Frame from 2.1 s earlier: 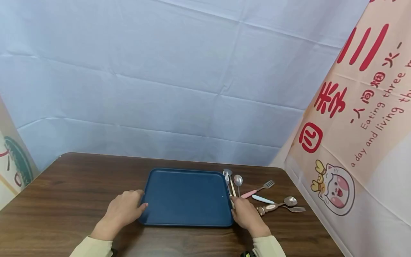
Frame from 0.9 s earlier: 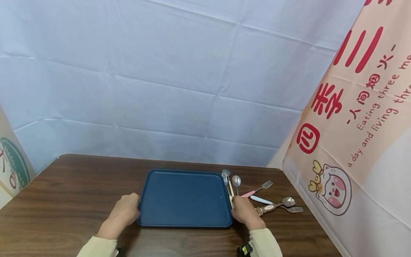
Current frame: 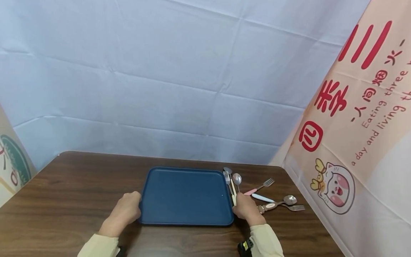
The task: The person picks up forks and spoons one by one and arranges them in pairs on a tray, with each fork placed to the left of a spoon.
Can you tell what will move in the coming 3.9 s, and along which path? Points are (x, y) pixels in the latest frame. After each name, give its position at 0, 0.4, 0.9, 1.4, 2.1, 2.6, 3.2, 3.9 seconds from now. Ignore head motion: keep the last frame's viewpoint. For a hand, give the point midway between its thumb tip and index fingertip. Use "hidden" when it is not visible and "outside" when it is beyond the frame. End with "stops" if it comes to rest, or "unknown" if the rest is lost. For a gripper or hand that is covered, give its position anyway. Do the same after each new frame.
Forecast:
cream-handled fork: (231, 188) (231, 189) (231, 189) (229, 187) (227, 189) (214, 189) (201, 191) (187, 192)
right hand: (242, 206) (241, 207) (241, 207) (238, 205) (235, 206) (221, 206) (209, 208) (194, 210)

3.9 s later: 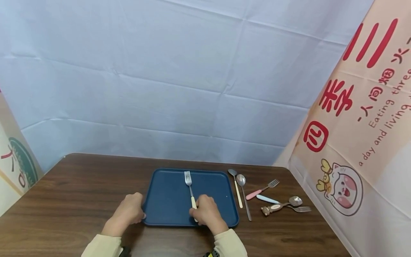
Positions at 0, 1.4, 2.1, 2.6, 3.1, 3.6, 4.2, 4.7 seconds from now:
cream-handled fork: (191, 193) (170, 195) (162, 194) (159, 195) stops
right hand: (199, 212) (176, 212) (166, 209) (162, 212) (158, 212) (157, 212) (159, 209) (159, 213)

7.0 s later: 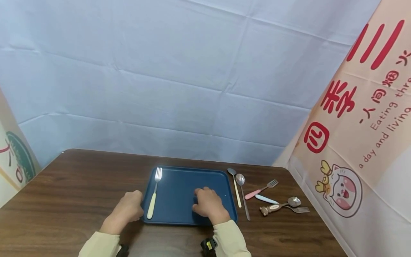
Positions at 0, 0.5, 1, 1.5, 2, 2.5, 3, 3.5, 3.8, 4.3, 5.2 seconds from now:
right hand: (199, 200) (209, 199) (218, 198) (225, 196) (233, 196) (239, 195) (240, 197) (244, 201) (245, 201) (247, 202) (249, 199)

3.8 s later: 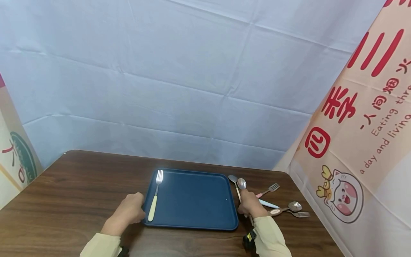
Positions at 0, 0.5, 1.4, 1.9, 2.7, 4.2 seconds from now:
cream-handled spoon: (238, 192) (239, 193) (241, 191) (240, 189) (229, 190) (197, 193)
right hand: (246, 205) (248, 206) (250, 202) (249, 202) (238, 202) (207, 205)

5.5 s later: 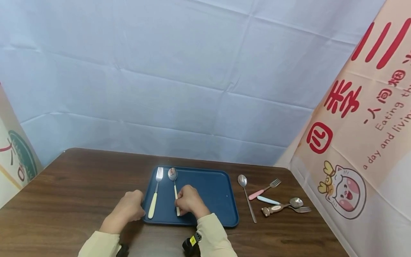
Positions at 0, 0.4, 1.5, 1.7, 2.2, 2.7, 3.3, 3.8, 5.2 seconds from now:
cream-handled spoon: (175, 191) (171, 191) (167, 191) stops
right hand: (184, 203) (179, 205) (172, 204) (171, 205) (170, 205) (171, 205) (169, 206) (168, 206) (183, 201)

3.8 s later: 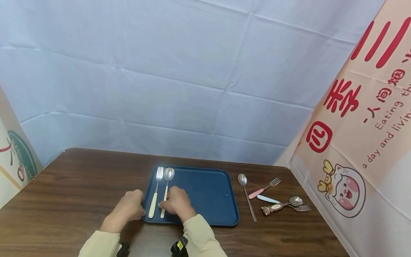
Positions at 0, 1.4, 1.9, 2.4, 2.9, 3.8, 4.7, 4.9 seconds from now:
right hand: (169, 206) (183, 200) (199, 197) (215, 194) (228, 194) (248, 191) (255, 194) (255, 195)

